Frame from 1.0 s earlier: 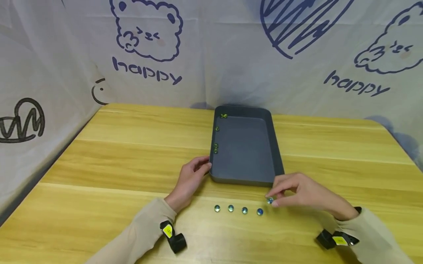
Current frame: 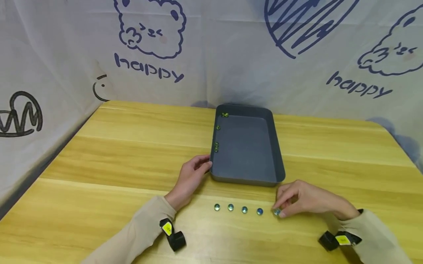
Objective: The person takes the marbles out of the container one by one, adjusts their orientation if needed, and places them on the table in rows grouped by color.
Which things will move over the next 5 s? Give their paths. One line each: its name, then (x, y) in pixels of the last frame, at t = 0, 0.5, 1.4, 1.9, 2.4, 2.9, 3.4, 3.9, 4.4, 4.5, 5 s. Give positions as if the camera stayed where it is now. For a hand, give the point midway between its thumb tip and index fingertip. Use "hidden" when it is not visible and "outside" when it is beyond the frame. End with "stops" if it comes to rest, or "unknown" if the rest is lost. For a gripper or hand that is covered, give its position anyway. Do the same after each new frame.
right hand: (272, 208) (271, 209) (271, 209) (272, 208) (272, 206) (277, 190) (282, 182) (274, 150) (252, 138) (249, 137) (234, 132)

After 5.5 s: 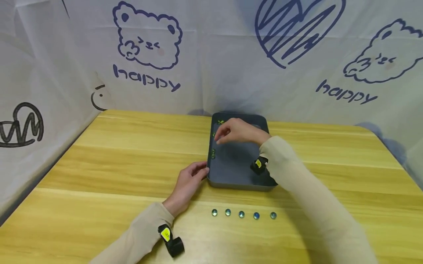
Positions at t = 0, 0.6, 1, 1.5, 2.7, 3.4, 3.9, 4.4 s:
yellow glass marble: (213, 151) (213, 151) (213, 151) (214, 151) (214, 148) (215, 143) (216, 133) (216, 133)

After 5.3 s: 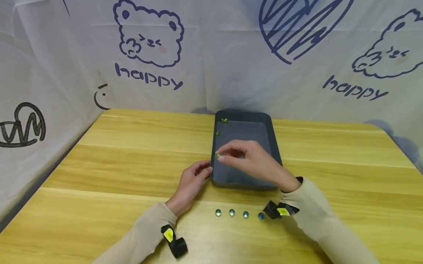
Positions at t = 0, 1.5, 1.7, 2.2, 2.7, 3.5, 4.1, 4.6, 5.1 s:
yellow glass marble: (217, 156) (216, 202) (215, 209) (214, 220) (216, 231) stops
right hand: (217, 156) (214, 200) (215, 205) (212, 220) (213, 230) (215, 228) stops

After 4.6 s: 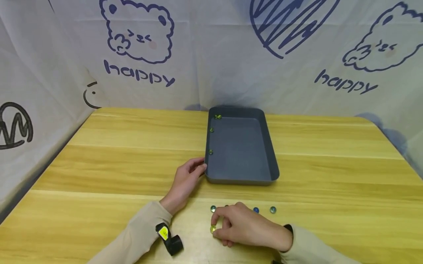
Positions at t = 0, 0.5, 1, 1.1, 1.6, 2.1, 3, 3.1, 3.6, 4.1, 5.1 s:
right hand: (211, 227) (212, 227) (212, 226) (212, 225) (219, 204) (223, 169) (211, 135) (209, 136) (209, 145) (210, 151) (210, 144)

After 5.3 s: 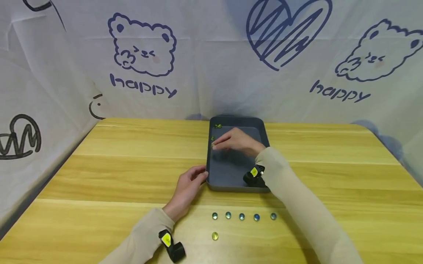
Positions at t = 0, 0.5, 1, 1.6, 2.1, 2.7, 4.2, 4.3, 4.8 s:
yellow glass marble: (213, 145) (215, 136) (222, 147) (227, 186) (228, 220) (231, 235) stops
right hand: (211, 146) (214, 137) (220, 148) (225, 185) (225, 215) (227, 231) stops

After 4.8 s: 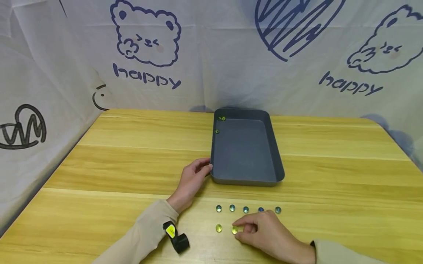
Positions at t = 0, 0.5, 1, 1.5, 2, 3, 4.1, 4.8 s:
right hand: (229, 227) (229, 227) (229, 227) (230, 226) (230, 225) (237, 196) (245, 157) (241, 139)

